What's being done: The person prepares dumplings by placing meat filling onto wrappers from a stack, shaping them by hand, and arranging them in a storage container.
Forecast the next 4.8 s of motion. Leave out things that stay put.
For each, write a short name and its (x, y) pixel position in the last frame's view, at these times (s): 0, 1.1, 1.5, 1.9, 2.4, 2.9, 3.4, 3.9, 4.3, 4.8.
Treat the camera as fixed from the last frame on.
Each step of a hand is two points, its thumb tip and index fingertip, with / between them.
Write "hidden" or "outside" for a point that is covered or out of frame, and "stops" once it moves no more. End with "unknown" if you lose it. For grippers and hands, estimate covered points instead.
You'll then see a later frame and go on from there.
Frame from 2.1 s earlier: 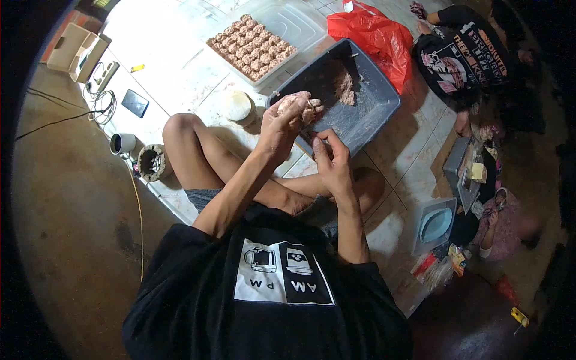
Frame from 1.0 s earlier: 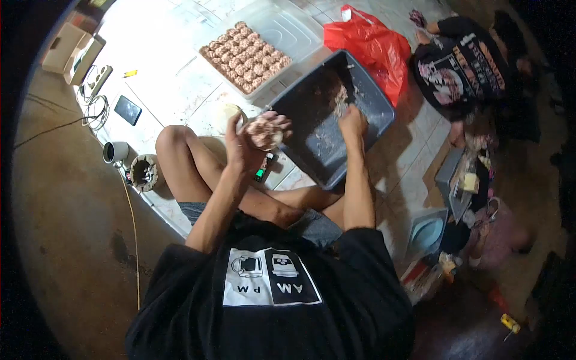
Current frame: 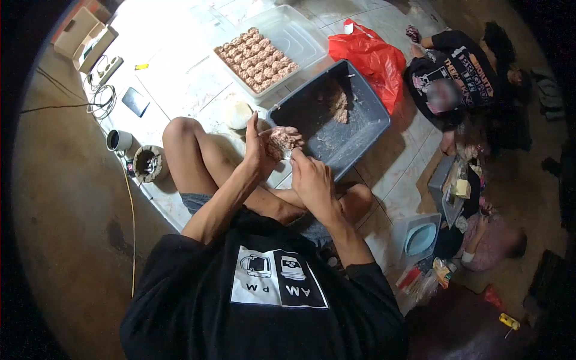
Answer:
metal fork with blue handle: (290, 153) (329, 169) (341, 162) (331, 167) (348, 164) (357, 164) (338, 175) (394, 142) (340, 104) (316, 150)
open-topped meat dumpling: (281, 143) (308, 155) (296, 130) (308, 150) (304, 146) (299, 138) (294, 133) (301, 130) (306, 136) (299, 139)
left hand: (248, 115)/(289, 128) (318, 167)/(315, 148) (327, 152)/(308, 133) (321, 159)/(321, 139) (324, 166)/(315, 147) (326, 159)/(308, 144) (323, 148)/(301, 139) (317, 149)/(306, 136) (316, 153)/(312, 140) (305, 147)/(305, 135)
right hand: (296, 160)/(296, 158) (320, 165)/(318, 161) (339, 174)/(337, 167) (336, 179)/(334, 173) (350, 175)/(346, 177) (351, 176)/(349, 176) (347, 177)/(348, 179) (396, 148)/(392, 154) (344, 103)/(344, 107) (323, 153)/(329, 159)

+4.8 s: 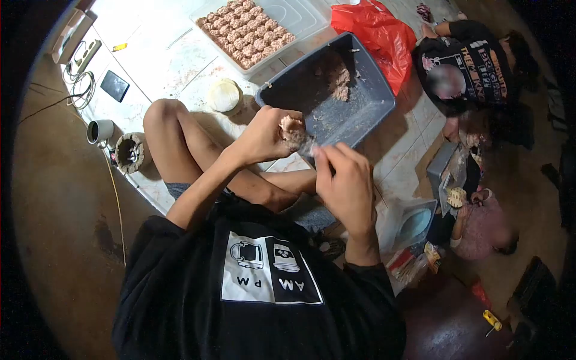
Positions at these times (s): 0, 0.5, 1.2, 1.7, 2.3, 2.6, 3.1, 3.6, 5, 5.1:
metal fork with blue handle: (311, 148) (331, 174) (344, 170) (371, 143) (321, 144) (300, 145) hidden hidden (276, 95) (276, 95)
open-topped meat dumpling: (292, 130) (291, 126) (302, 121) (292, 113) (251, 107) (286, 123) (248, 128) (161, 134) (226, 64) (231, 60)
left hand: (299, 141)/(299, 126) (303, 144)/(293, 125) (318, 122)/(308, 107) (317, 117)/(293, 108) (282, 108)/(266, 115) (289, 133)/(287, 117) (270, 110)/(259, 99) (189, 119)/(177, 123) (247, 73)/(221, 45) (251, 71)/(221, 34)
right hand: (320, 153)/(326, 159) (339, 170)/(342, 176) (351, 170)/(347, 174) (379, 153)/(372, 152) (355, 104)/(360, 108) (313, 151)/(318, 156) (299, 164)/(300, 170) (276, 115)/(276, 103) (244, 50)/(228, 18) (231, 68)/(199, 35)

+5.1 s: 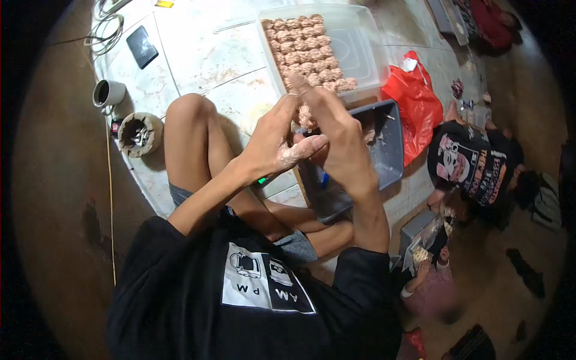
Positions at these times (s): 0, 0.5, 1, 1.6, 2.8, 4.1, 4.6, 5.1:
metal fork with blue handle: (325, 175) (325, 175) (325, 175) (329, 169) (326, 145) (350, 242) (341, 227) (348, 237)
open-topped meat dumpling: (307, 117) (362, 70) (362, 81) stops
round dumpling wrapper with meat filling: hidden hidden (267, 115) (306, 168) (302, 153) (323, 173) (309, 169) (300, 169)
left hand: (323, 143)/(307, 78) (272, 134)/(272, 114) (259, 132)/(266, 118) (308, 149)/(314, 160) (311, 146)/(314, 146) (311, 141)/(342, 162) (292, 135)/(329, 159) (290, 134)/(322, 154)
right hand: (305, 129)/(295, 81) (354, 50)/(363, 71) (361, 81)/(369, 74) (323, 166)/(328, 164) (326, 129)/(333, 127) (351, 237)/(345, 239) (339, 222)/(335, 226) (351, 224)/(345, 225)

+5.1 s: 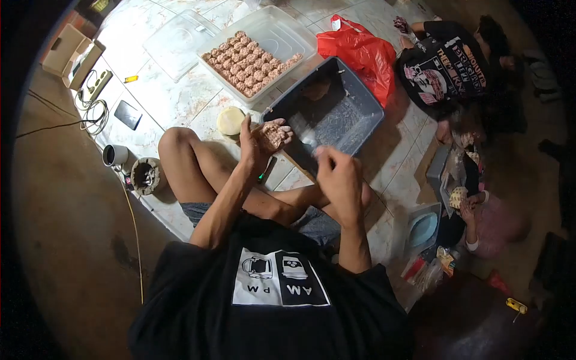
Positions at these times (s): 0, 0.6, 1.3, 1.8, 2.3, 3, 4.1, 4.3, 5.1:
metal fork with blue handle: (312, 150) (335, 122) (321, 162) (322, 162) (330, 159) (324, 169) (335, 107) (338, 136) (329, 157)
round dumpling wrapper with meat filling: (270, 137) (298, 136) (304, 136) (300, 142) (300, 132) (310, 146) (278, 126) (279, 123) (289, 143)
left hand: (246, 113)/(282, 118) (309, 150)/(309, 133) (324, 148)/(308, 133) (319, 156)/(311, 133) (323, 151)/(306, 138) (316, 146)/(304, 141) (294, 141)/(284, 135) (304, 139)/(298, 129) (297, 153)/(289, 145)
right hand: (322, 149)/(323, 157) (336, 126)/(338, 120) (324, 168)/(319, 162) (324, 168)/(320, 160) (334, 170)/(334, 164) (337, 164)/(338, 172) (340, 111)/(341, 109) (338, 135)/(337, 131) (339, 165)/(338, 158)

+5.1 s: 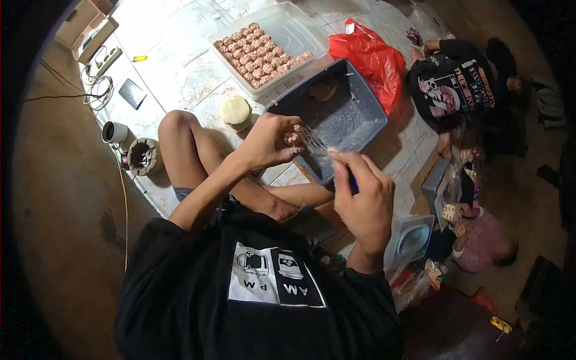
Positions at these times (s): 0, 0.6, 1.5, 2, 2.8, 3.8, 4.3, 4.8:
metal fork with blue handle: (331, 153) (316, 162) (326, 102) (318, 107) (319, 102) (309, 128) (318, 137) (308, 137)
round dumpling wrapper with meat filling: (292, 136) (300, 141) (271, 128) (264, 146) (267, 150) stops
round dumpling wrapper with meat filling: hidden hidden hidden hidden hidden (227, 99) (274, 110) (291, 125)
left hand: (299, 148)/(291, 138) (312, 133)/(299, 129) (294, 137)/(281, 138) (263, 154)/(267, 143) (259, 160)/(268, 145) (218, 94)/(221, 94) (262, 92)/(282, 97) (269, 97)/(302, 108)
right hand: (340, 162)/(340, 155) (330, 173)/(330, 166) (325, 110)/(326, 108) (314, 112)/(316, 111) (317, 112)/(319, 107) (312, 130)/(310, 126) (322, 142)/(321, 135) (313, 143)/(313, 138)

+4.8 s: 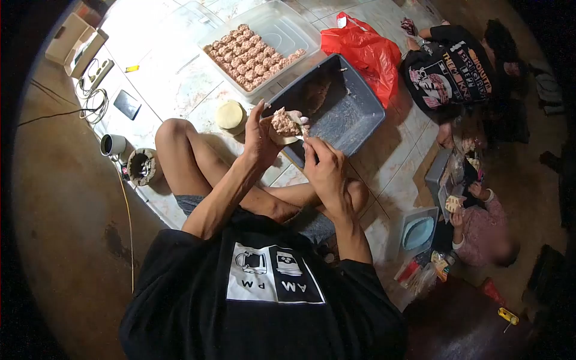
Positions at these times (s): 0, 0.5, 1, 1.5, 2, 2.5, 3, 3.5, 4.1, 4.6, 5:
metal fork with blue handle: (302, 139) (297, 142) (329, 111) (311, 127) (296, 138) (285, 124) (289, 136) (324, 130) (302, 148) (319, 162) (305, 161)
round dumpling wrapper with meat filling: (284, 127) (282, 127) (260, 109) (247, 122) (270, 123) (235, 134) (260, 123) (262, 130) (285, 145) (283, 141) (281, 158)
left hand: (261, 100)/(294, 109) (253, 110)/(284, 114) (244, 95)/(260, 100) (234, 105)/(257, 108) (243, 110)/(271, 109) (211, 122)/(234, 114) (232, 102)/(268, 110) (232, 108)/(273, 111) (274, 125)/(280, 139) (301, 146)/(292, 135) (296, 170)/(307, 150)
right hand: (308, 144)/(308, 139) (301, 147)/(302, 144) (333, 119)/(332, 118) (316, 131)/(314, 131) (303, 142)/(303, 138) (284, 122)/(286, 120) (294, 145)/(294, 142) (308, 136)/(313, 131) (297, 148)/(290, 148) (319, 162)/(316, 159) (318, 169)/(314, 159)

